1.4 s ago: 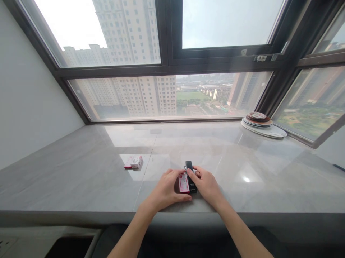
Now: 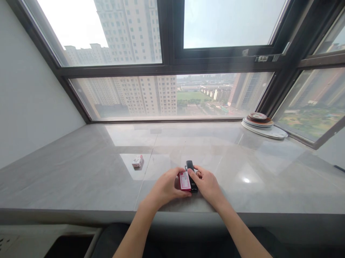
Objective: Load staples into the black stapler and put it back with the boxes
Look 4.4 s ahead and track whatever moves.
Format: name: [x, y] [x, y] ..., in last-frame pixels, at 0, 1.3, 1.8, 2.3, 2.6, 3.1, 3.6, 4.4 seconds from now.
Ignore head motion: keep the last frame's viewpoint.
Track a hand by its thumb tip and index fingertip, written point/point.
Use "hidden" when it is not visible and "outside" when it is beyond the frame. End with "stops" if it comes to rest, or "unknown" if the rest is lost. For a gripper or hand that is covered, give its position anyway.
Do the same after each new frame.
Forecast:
black stapler: [191, 177] [191, 176] [234, 167] [253, 166] stops
pink staple box: [185, 181] [184, 181] [231, 173] [249, 172] [246, 170] stops
small white patterned box: [137, 163] [183, 166] [224, 158] [239, 157] [235, 160] stops
left hand: [191, 196]/[187, 172] [182, 165]/[181, 162] [224, 157]/[212, 152] [244, 154]/[228, 151] [221, 162]/[215, 157] [179, 184]/[179, 170] unknown
right hand: [191, 169]/[191, 168] [188, 193]/[187, 181] [234, 183]/[233, 179] unknown

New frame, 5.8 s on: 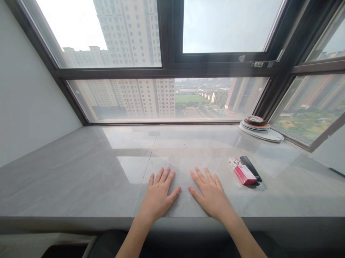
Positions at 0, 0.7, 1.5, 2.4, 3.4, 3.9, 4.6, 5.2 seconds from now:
black stapler: [251, 169] [251, 169] [249, 168] [193, 174] [202, 178] [200, 179] [178, 175] [195, 177]
pink staple box: [246, 173] [246, 173] [246, 173] [170, 174] [137, 181] [135, 185] stops
pink staple box: hidden hidden hidden hidden [168, 180] [169, 173] [181, 196] [185, 195]
small white patterned box: [234, 163] [234, 163] [234, 163] [170, 164] [169, 161] stops
left hand: [179, 188]/[176, 172] [179, 188]/[176, 172] [179, 187]/[176, 172] [175, 177]/[165, 164] [142, 178]/[133, 170] [174, 176]/[169, 167] [184, 205]/[185, 183] [179, 202]/[182, 192]

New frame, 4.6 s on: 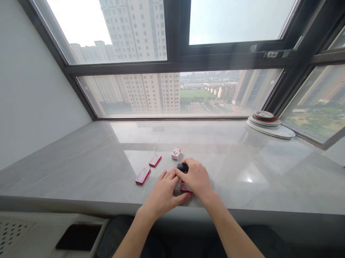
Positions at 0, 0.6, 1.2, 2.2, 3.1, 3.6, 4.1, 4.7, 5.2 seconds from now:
black stapler: [183, 168] [200, 170] [199, 170] [202, 173] stops
left hand: [188, 195]/[190, 175] [184, 193]/[187, 184] [183, 193]/[182, 184] [182, 192]/[185, 181] [182, 191]/[185, 172] [182, 190]/[186, 176] [181, 191]/[185, 176] [177, 179]/[175, 190] [186, 184]/[187, 176]
right hand: [179, 169]/[182, 165] [225, 168]/[221, 173] [198, 182]/[202, 189] [183, 172]/[183, 174] [181, 170]/[181, 172] [182, 171]/[181, 172] [184, 186]/[185, 188] [198, 185]/[200, 193] [222, 179]/[222, 169]

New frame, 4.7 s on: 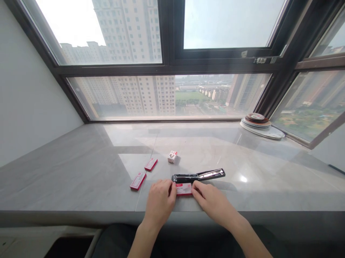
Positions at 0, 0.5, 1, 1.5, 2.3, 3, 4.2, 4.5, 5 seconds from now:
black stapler: [197, 177] [199, 177] [185, 172] [193, 170] [200, 175] [170, 173] [140, 169] stops
pink staple box: [151, 164] [151, 164] [151, 164] [151, 164] [160, 161] hidden hidden hidden [131, 163]
pink staple box: [184, 189] [185, 188] [185, 188] [156, 186] hidden hidden hidden [132, 177] [132, 178]
small white patterned box: [172, 157] [172, 157] [172, 157] [172, 157] [172, 157] [164, 164] [135, 164] stops
left hand: [174, 184]/[172, 195] [184, 189]/[184, 180] [182, 187]/[183, 183] [162, 183]/[161, 185] [164, 168]/[160, 154] [163, 173]/[167, 165] [132, 170]/[138, 160] [127, 167]/[132, 160] [185, 184]/[181, 168]
right hand: [195, 189]/[197, 197] [219, 182]/[218, 171] [183, 175]/[186, 172] [195, 170]/[196, 170] [198, 172]/[196, 172] [169, 173]/[168, 170] [147, 170]/[151, 161] [188, 175]/[188, 163] [189, 185]/[190, 169]

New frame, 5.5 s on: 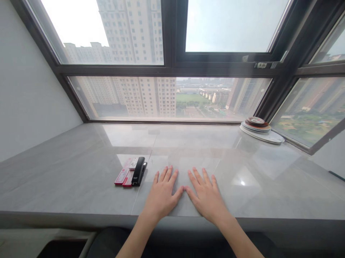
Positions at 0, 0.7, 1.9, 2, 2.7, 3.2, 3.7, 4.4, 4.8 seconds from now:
black stapler: [139, 171] [139, 171] [139, 171] [139, 171] [137, 169] [175, 168] [184, 167] stops
pink staple box: [128, 180] [128, 180] [128, 180] [128, 180] [128, 180] [128, 180] [128, 180] [149, 187] [182, 190]
left hand: [183, 187]/[180, 171] [182, 187]/[180, 171] [182, 189]/[180, 172] [182, 189]/[180, 172] [175, 196]/[182, 181] [177, 187]/[177, 175] [176, 183]/[172, 170] [148, 194]/[151, 186] [179, 195]/[184, 177]

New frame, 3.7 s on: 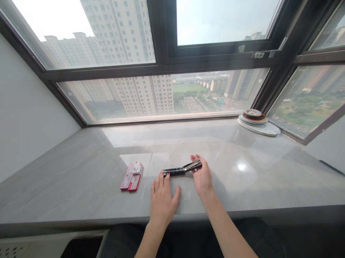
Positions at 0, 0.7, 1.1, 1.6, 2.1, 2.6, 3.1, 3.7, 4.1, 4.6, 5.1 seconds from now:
pink staple box: [134, 183] [153, 190] [183, 191] [182, 191] [184, 192] [182, 193] [183, 196] [180, 192] stops
left hand: [177, 187]/[172, 175] [152, 199]/[154, 191] [180, 198]/[184, 181] [177, 196]/[180, 181] [178, 197]/[179, 181] [175, 188]/[178, 188] [175, 189]/[178, 187] [169, 177]/[166, 171] [176, 180]/[173, 175] stops
right hand: [201, 159]/[197, 155] [193, 187]/[191, 186] [189, 186]/[192, 194] [189, 186]/[190, 189] [193, 189]/[193, 188] [185, 193]/[184, 185] [191, 195]/[189, 187] [182, 187]/[180, 189] [175, 175]/[174, 178] [179, 180]/[178, 177] [189, 165]/[189, 161]

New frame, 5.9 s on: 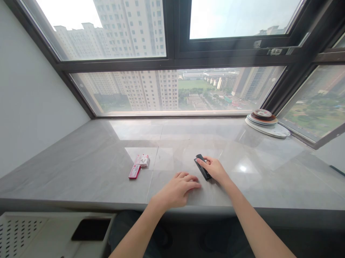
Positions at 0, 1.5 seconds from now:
black stapler: [203, 167] [195, 176]
pink staple box: [134, 171] [162, 181]
left hand: [183, 192]/[202, 188] [164, 188]/[164, 174]
right hand: [200, 161]/[200, 162] [195, 170]/[196, 171]

